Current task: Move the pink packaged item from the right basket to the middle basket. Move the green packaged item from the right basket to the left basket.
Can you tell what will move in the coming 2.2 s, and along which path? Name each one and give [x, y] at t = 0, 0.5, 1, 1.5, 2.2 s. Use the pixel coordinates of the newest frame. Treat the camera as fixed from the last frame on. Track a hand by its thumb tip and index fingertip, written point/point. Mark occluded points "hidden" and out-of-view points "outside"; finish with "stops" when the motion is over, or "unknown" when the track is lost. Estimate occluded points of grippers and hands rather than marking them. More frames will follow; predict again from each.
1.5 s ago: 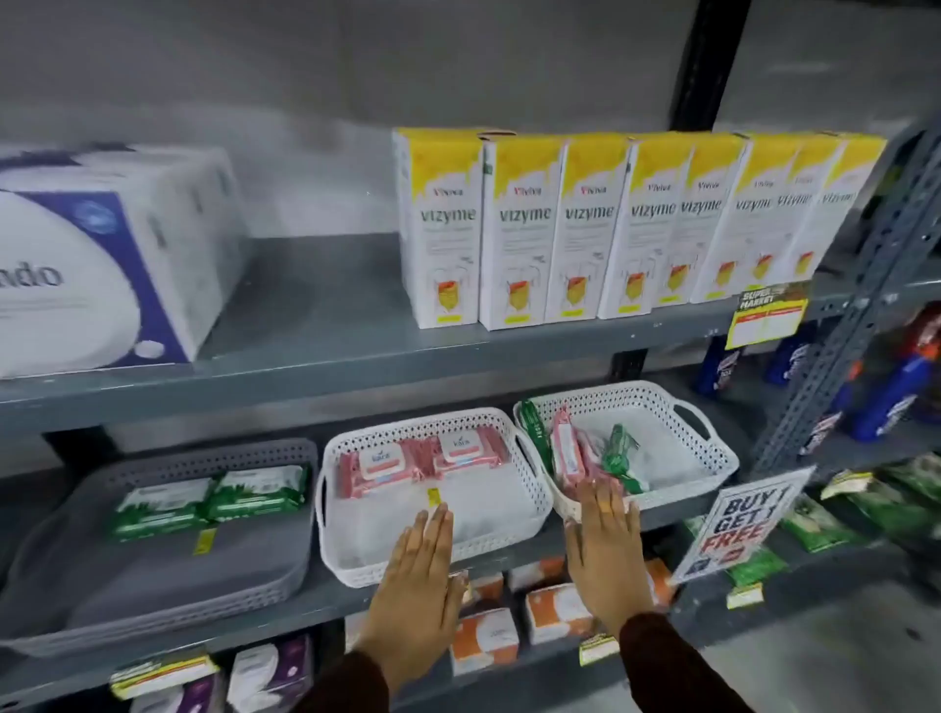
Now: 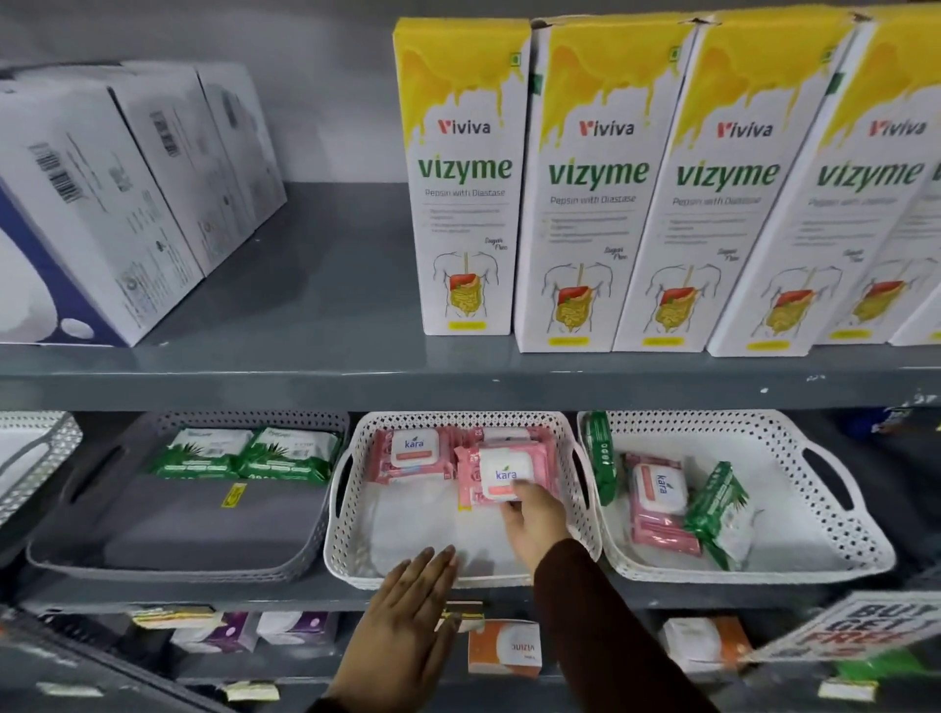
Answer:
pink Kara wipes pack: [504, 473] [515, 489] stops
pink Kara wipes pack: [660, 500] [657, 498] [683, 464] [401, 477] [410, 493]
left hand: [454, 619]/[457, 563] [519, 621]/[512, 560] [490, 619]/[488, 562] [400, 617]/[400, 561] [527, 631]/[517, 563]
right hand: [512, 490]/[505, 484] [653, 485]/[660, 471] [650, 484]/[691, 484] [428, 520]/[415, 458] [591, 460]/[606, 457]

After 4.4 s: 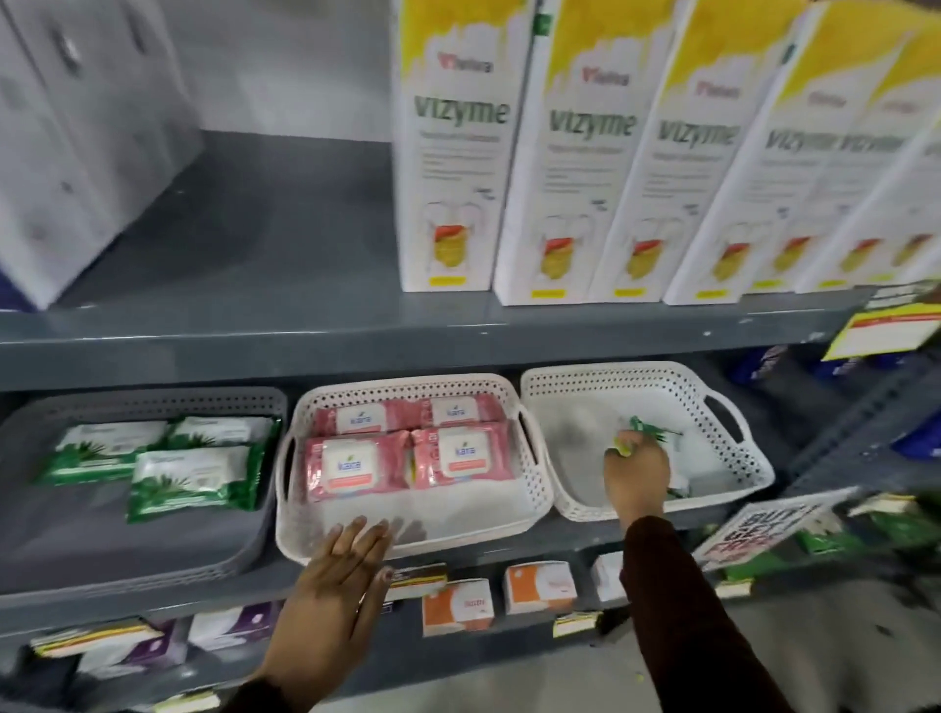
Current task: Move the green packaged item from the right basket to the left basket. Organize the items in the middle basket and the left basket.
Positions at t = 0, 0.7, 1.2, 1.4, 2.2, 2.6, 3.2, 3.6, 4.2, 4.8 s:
pink Kara wipes pack: [354, 465] [354, 465] [354, 465] [354, 465] [360, 465] [370, 482] [381, 481] [381, 481] [381, 481] [372, 480]
green aloe wipes pack: [194, 481] [194, 481] [194, 481] [194, 481] [194, 481] [194, 481] [194, 481] [177, 493] [182, 495] [185, 499]
green aloe wipes pack: [654, 453] [511, 397] [64, 472] [49, 492] [60, 489] [60, 489] [50, 487] [56, 509] [46, 505] [41, 513]
left hand: [386, 574]/[390, 536] [303, 547]/[306, 508] [23, 627]/[71, 566] [37, 629]/[70, 575] [362, 486]/[365, 431] [375, 486]/[383, 443] [72, 501]/[80, 451] [75, 515]/[100, 478] [70, 534]/[101, 473] [369, 503]/[377, 462]
right hand: [613, 459]/[616, 446] [495, 430]/[528, 381] [108, 517]/[119, 481] [89, 512]/[96, 482] [441, 479]/[435, 434] [465, 484]/[441, 443] [198, 522]/[190, 458] [171, 522]/[168, 475] [216, 513]/[165, 481] [472, 491]/[457, 467]

